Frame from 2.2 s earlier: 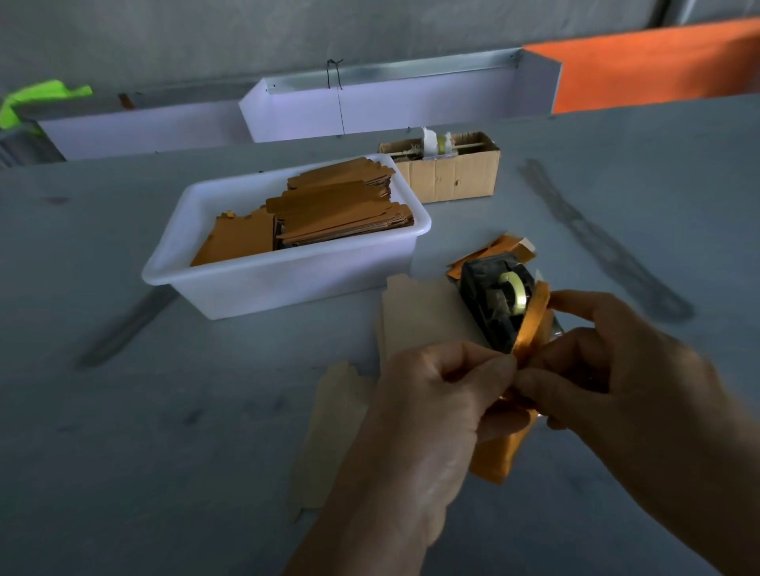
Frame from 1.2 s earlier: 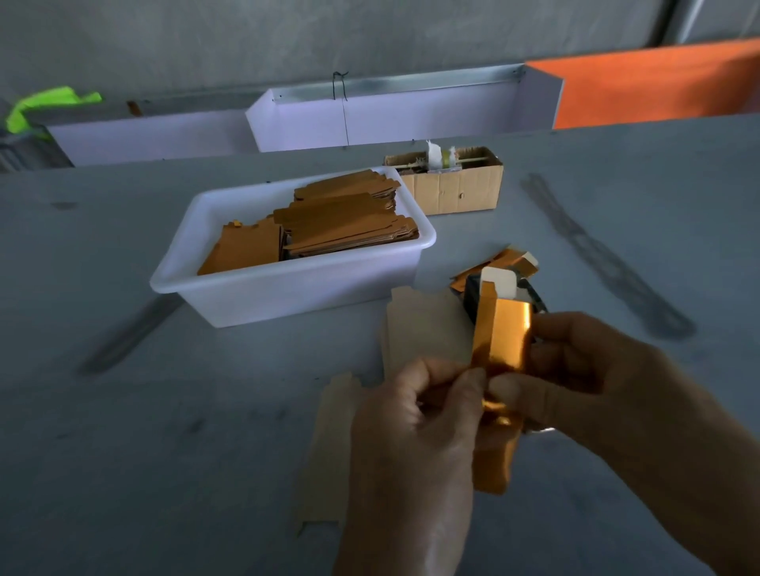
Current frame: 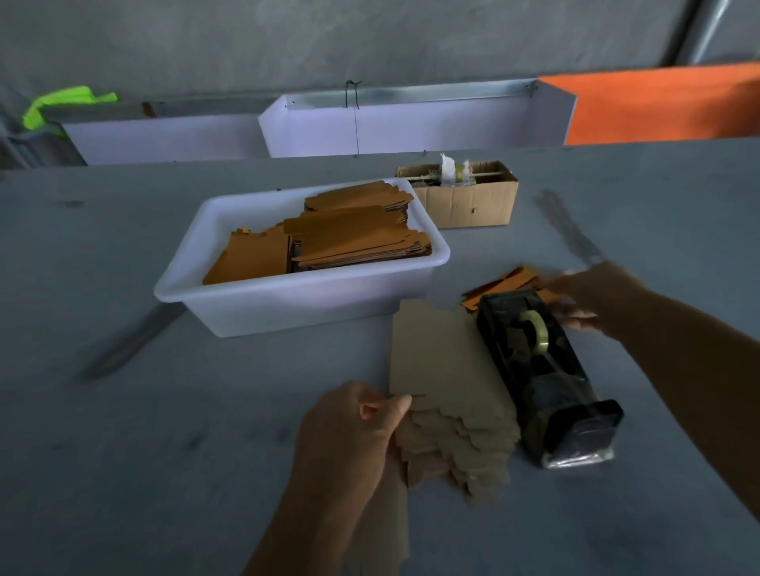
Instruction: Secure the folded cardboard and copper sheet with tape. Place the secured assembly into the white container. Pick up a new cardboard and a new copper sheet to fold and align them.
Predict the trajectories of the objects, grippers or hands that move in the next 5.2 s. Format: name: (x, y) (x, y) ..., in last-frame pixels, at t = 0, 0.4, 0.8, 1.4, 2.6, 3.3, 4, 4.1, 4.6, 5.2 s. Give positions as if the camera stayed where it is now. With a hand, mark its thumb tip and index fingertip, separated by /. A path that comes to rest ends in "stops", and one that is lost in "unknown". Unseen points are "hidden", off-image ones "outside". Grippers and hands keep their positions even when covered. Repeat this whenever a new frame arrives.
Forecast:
copper and tan cardboard blank: (380, 505) (357, 509) (365, 506) (351, 486) (362, 464) (414, 495) (432, 494) (428, 495) (422, 484) (404, 420)
left hand: (402, 389)/(388, 402) (353, 435)/(333, 406) (362, 426)/(340, 416) (351, 449)/(348, 382) (391, 463)/(381, 437) (435, 488)/(456, 479) (420, 491)/(402, 509) (410, 496)/(403, 511) (420, 480)/(394, 470) (399, 370)/(399, 377)
right hand: (547, 288)/(557, 291) (559, 244)/(565, 211) (481, 389)/(469, 351) (391, 496)/(383, 474) (384, 452)/(368, 408) (413, 502)/(400, 452) (412, 452)/(408, 424) (408, 454)/(413, 424) (407, 446)/(412, 399) (403, 340)/(400, 322)

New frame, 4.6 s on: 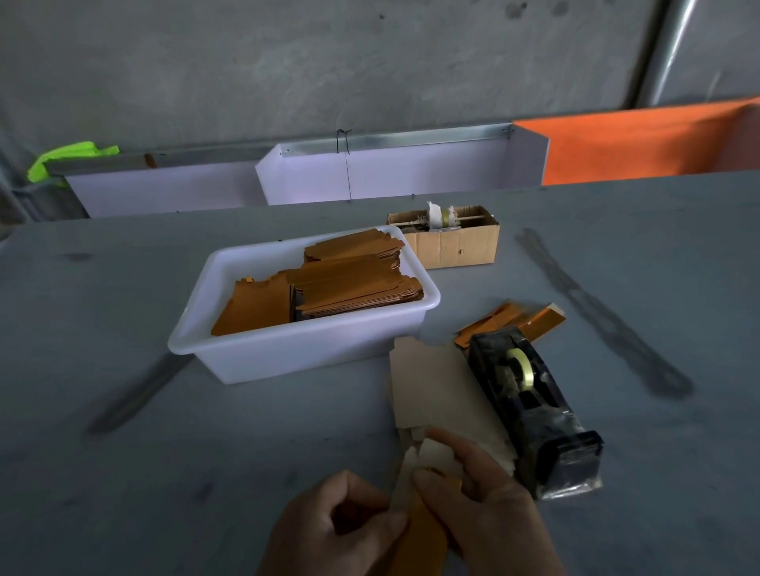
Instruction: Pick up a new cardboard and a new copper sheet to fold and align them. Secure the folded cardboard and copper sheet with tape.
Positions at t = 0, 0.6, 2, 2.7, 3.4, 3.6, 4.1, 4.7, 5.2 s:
copper and tan cardboard blank: (425, 523) (405, 461) (462, 411) (461, 463) (488, 429) (470, 434) (513, 440) (554, 449) (547, 450)
left hand: (423, 518)/(398, 509) (398, 412)/(399, 419) (426, 452)/(427, 416) (461, 436)/(457, 434) (481, 414)/(484, 420) (461, 418)/(469, 431) (506, 422)/(517, 439) (540, 428)/(549, 446) (533, 432)/(542, 447)
right hand: (409, 485)/(412, 439) (401, 384)/(398, 367) (440, 388)/(441, 384) (466, 400)/(462, 408) (557, 341)/(545, 344) (600, 390)/(586, 394) (554, 420)/(553, 435) (549, 421)/(550, 431) (580, 439)/(585, 461)

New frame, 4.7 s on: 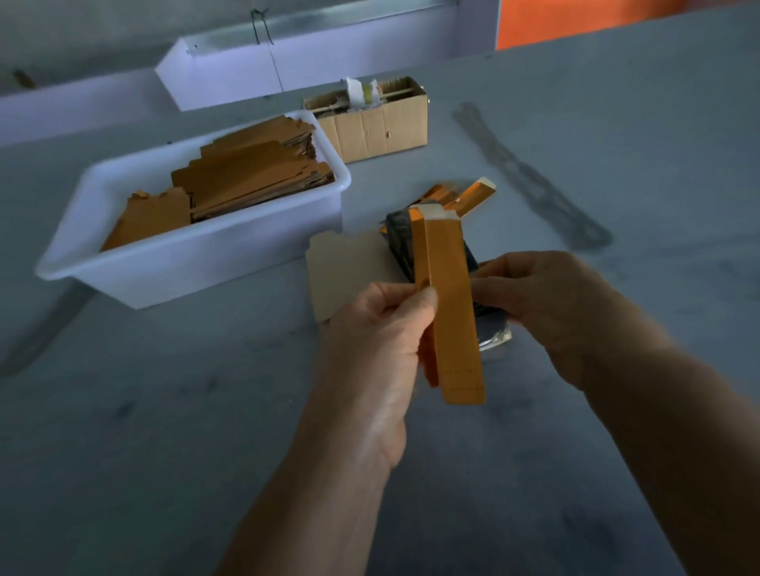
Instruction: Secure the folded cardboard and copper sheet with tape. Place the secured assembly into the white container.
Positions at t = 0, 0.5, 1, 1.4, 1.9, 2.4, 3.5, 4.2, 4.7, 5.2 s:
copper and tan cardboard blank: (449, 304) (444, 308) (456, 305) (462, 305) (442, 321) (444, 315) (431, 278) (426, 175) (415, 189) (415, 189)
left hand: (436, 288)/(443, 302) (432, 293)/(438, 305) (445, 285)/(448, 298) (453, 287)/(453, 295) (447, 297)/(450, 307) (453, 303)/(456, 303) (418, 284)/(434, 290) (357, 304)/(347, 268) (364, 292)/(330, 283) (347, 297)/(321, 284)
right hand: (456, 284)/(456, 293) (481, 294)/(481, 312) (476, 315)/(477, 327) (490, 319)/(493, 334) (442, 302)/(434, 299) (457, 304)/(461, 209) (409, 294)/(451, 236) (432, 167)/(440, 168) (452, 157)/(469, 131) (353, 374)/(365, 318)

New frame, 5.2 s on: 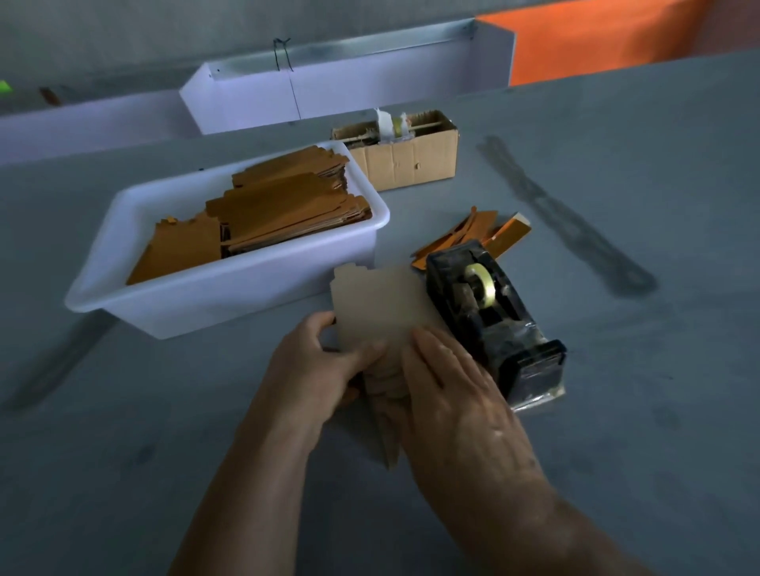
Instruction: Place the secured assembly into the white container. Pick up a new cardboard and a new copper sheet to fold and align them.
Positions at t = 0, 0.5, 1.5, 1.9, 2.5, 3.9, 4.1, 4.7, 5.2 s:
copper and tan cardboard blank: (386, 318) (365, 301) (411, 333) (410, 333) (412, 334) (402, 346) (390, 341) (401, 376) (399, 391)
left hand: (386, 338)/(356, 322) (333, 320)/(343, 332) (427, 352)/(415, 326) (418, 339)/(410, 320) (430, 330)/(424, 331) (434, 344)/(422, 329) (445, 333)/(428, 342) (433, 405)/(443, 366) (425, 427)/(440, 365)
right hand: (393, 425)/(406, 363) (405, 351)/(427, 302) (430, 360)/(424, 353) (432, 351)/(426, 351) (399, 376)/(429, 280) (425, 358)/(429, 338) (416, 364)/(422, 316) (445, 356)/(414, 357) (463, 334)/(436, 287)

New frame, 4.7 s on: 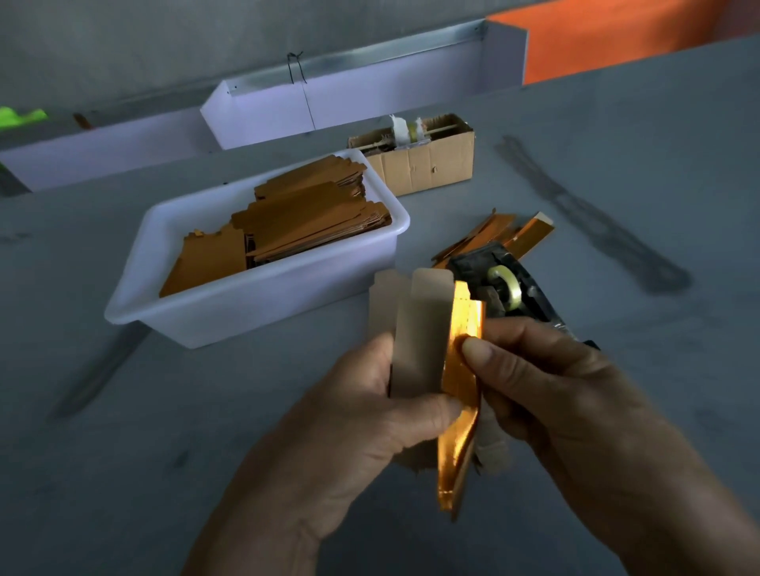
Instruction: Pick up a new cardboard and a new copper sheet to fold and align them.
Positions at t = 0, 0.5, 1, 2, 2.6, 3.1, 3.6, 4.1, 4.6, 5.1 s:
copper and tan cardboard blank: (445, 382) (446, 395) (445, 360) (421, 324) (413, 353) (408, 339) (413, 373) (429, 390) (438, 402) (433, 397)
left hand: (465, 410)/(472, 370) (458, 432)/(469, 369) (480, 399)/(455, 335) (467, 345)/(430, 310) (448, 346)/(420, 321) (439, 324)/(445, 329) (434, 347)/(438, 337) (472, 385)/(460, 354) (462, 390)/(462, 358) (408, 349)/(412, 327)
right hand: (477, 361)/(444, 362) (494, 338)/(465, 291) (467, 303)/(457, 303) (448, 339)/(433, 322) (426, 368)/(428, 353) (389, 413)/(415, 302) (442, 336)/(417, 346) (447, 342)/(442, 361) (448, 334)/(428, 354) (416, 358)/(413, 374)

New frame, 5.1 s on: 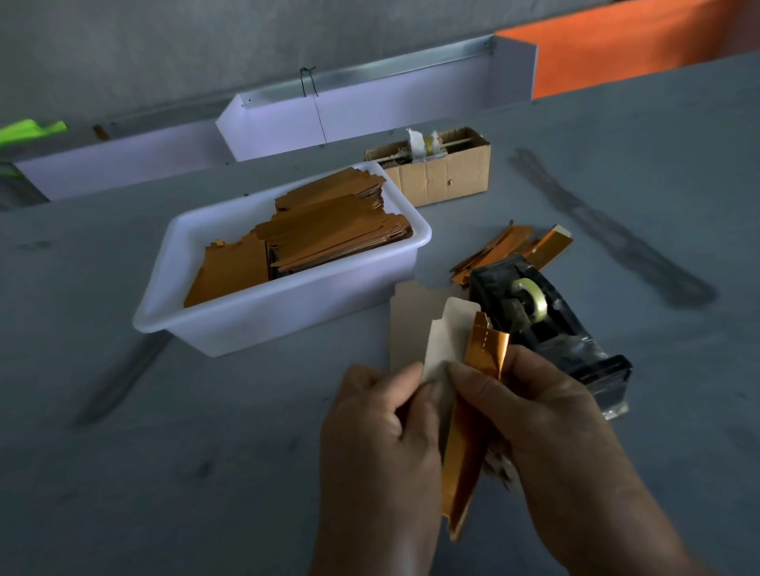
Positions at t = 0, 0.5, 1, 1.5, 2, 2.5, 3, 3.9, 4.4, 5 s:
copper and tan cardboard blank: (465, 410) (473, 380) (482, 381) (465, 386) (467, 380) (464, 388) (461, 401) (437, 376) (440, 360) (470, 342)
left hand: (440, 362)/(442, 339) (472, 371)/(439, 394) (488, 373)/(524, 357) (446, 353)/(453, 333) (429, 357)/(437, 322) (420, 346)/(437, 286) (429, 334)/(428, 298) (429, 336)/(431, 351) (396, 330)/(389, 316) (405, 374)/(415, 370)
right hand: (447, 371)/(444, 386) (450, 371)/(447, 393) (473, 370)/(445, 362) (486, 358)/(456, 334) (510, 340)/(474, 309) (508, 350)/(473, 324) (497, 357)/(478, 322) (464, 379)/(450, 347) (485, 363)/(460, 353) (487, 346)/(458, 318)

